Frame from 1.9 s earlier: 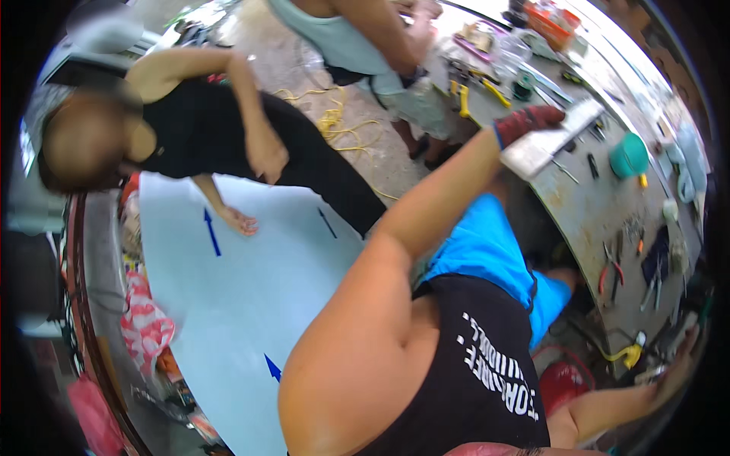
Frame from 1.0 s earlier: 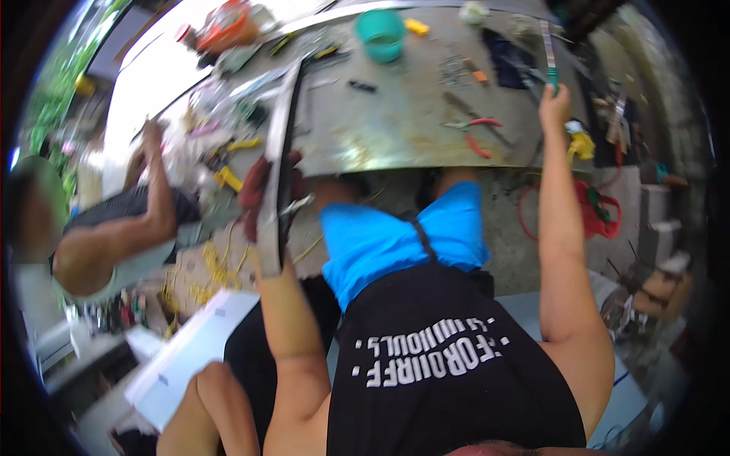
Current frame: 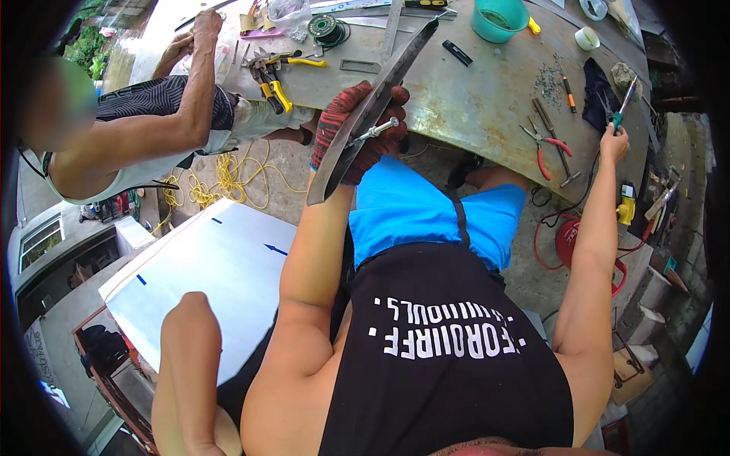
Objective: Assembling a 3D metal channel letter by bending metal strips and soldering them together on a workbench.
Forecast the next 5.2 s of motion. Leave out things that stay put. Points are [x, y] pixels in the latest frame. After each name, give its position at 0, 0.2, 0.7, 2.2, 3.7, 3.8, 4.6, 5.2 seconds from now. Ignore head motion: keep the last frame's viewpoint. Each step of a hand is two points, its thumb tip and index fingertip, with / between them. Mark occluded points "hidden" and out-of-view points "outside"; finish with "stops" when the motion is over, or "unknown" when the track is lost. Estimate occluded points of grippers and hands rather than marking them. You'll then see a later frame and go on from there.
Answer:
curved metal channel piece with bolt: [372, 108] [372, 110] [373, 116] [395, 114] [363, 95] [362, 95] [353, 99] [355, 99]
left hand: [359, 83]/[398, 83] [361, 88]/[396, 89] [361, 96]/[397, 104] [379, 97]/[416, 113] [341, 103]/[374, 94] [340, 103]/[372, 93] [332, 107]/[361, 96] [333, 106]/[361, 99]
right hand: [610, 121]/[620, 127] [618, 124]/[628, 129] [596, 155]/[602, 149] [424, 183]/[431, 171] [551, 90]/[552, 82] [551, 91]/[551, 82] stops

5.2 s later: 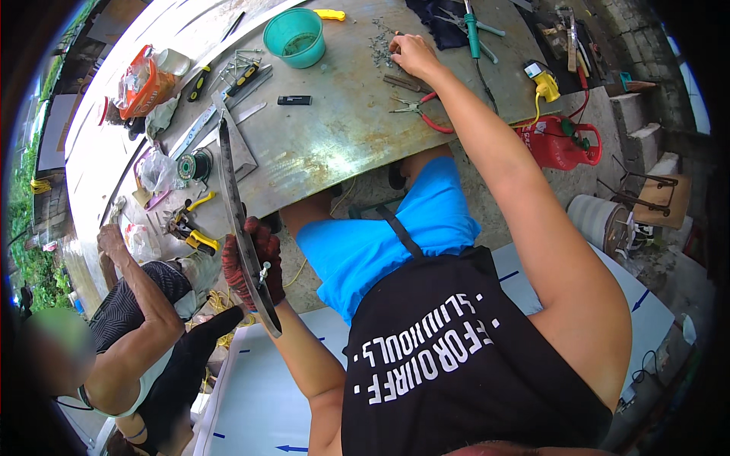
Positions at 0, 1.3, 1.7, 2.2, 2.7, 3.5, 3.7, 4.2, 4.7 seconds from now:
curved metal channel piece with bolt: [237, 221] [244, 222] [249, 221] [234, 214] [233, 195] [210, 213] [168, 241] [135, 218] [122, 201]
left hand: [226, 241]/[243, 217] [224, 217]/[248, 199] [234, 230]/[246, 197] [238, 226]/[231, 186] [252, 198]/[220, 139] [164, 190]/[210, 148] [133, 220]/[171, 179] [108, 226]/[152, 199] [102, 232]/[140, 203]
right hand: [393, 56]/[393, 50] [319, 139]/[313, 129] [267, 295]/[258, 298] [256, 304]/[244, 313] [245, 305]/[232, 324] [271, 298]/[240, 337] [302, 268]/[272, 301] [447, 4]/outside outside

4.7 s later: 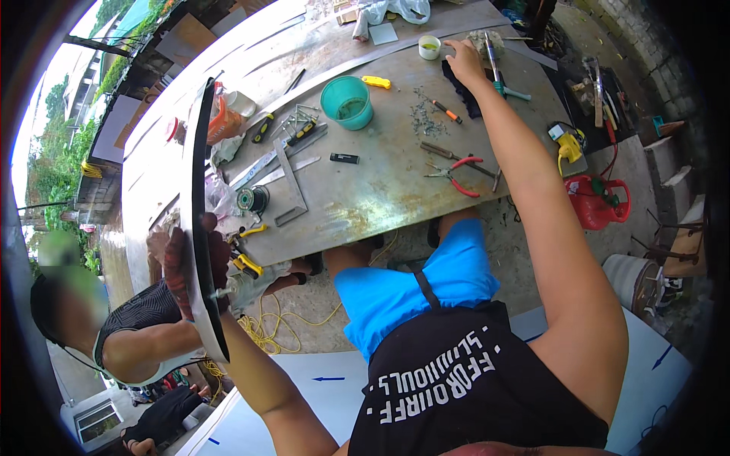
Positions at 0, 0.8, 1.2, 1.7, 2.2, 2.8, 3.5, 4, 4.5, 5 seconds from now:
curved metal channel piece with bolt: [196, 217] [196, 215] [195, 213] [191, 222] [183, 233] [180, 233] [179, 227] stops
thin flat metal stick: [516, 39] [503, 39] [473, 43] [277, 223] [200, 296] [181, 347] [174, 355] [177, 345] [177, 343] [183, 325]
left hand: [176, 234]/[210, 222] [174, 219]/[208, 206] [170, 204]/[205, 184] [153, 190]/[201, 170] [147, 201]/[201, 181] [142, 205]/[194, 184] [142, 204]/[191, 184] [141, 209]/[193, 182] stops
right hand: [448, 56]/[446, 43] [456, 43]/[454, 41] [491, 57]/[476, 42] [402, 286]/[346, 310] [227, 378]/[201, 386] [203, 402]/[174, 406] [184, 411]/[161, 410] [180, 407]/[162, 412] [180, 410]/[158, 411] [179, 387]/[160, 388]

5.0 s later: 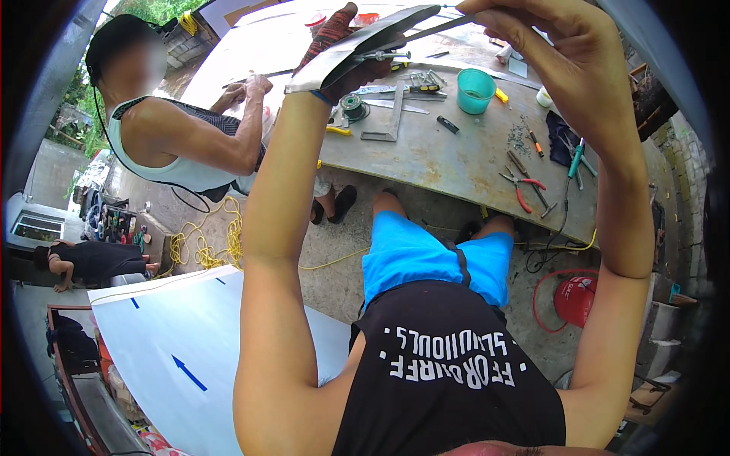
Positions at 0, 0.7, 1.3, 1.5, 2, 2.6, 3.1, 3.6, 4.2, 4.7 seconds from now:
curved metal channel piece with bolt: [359, 43] [355, 40] [350, 40] [350, 40] [354, 38] [353, 38] [355, 39] [357, 44] [387, 46] [395, 54]
thin flat metal stick: [424, 33] [430, 35] [422, 33] [414, 39] [422, 30] [421, 32] [426, 27] [484, 44] [631, 87] [603, 124]
left hand: [349, 8]/[394, 27] [349, 4]/[389, 22] [339, 1]/[392, 22] outside/[393, 21] outside/[395, 11] outside/[401, 24] [351, 1]/[402, 30] [348, 4]/[404, 31] [372, 22]/[414, 40] [376, 41]/[400, 64]
right hand: [483, 16]/[466, 3] [494, 25]/[467, 6] [494, 38]/[470, 18] [475, 39]/[450, 20] [480, 34]/[464, 18] [477, 33]/[460, 19] [492, 28]/[475, 12] [590, 68]/[572, 38] [660, 140]/[658, 127] [591, 118]/[590, 114]

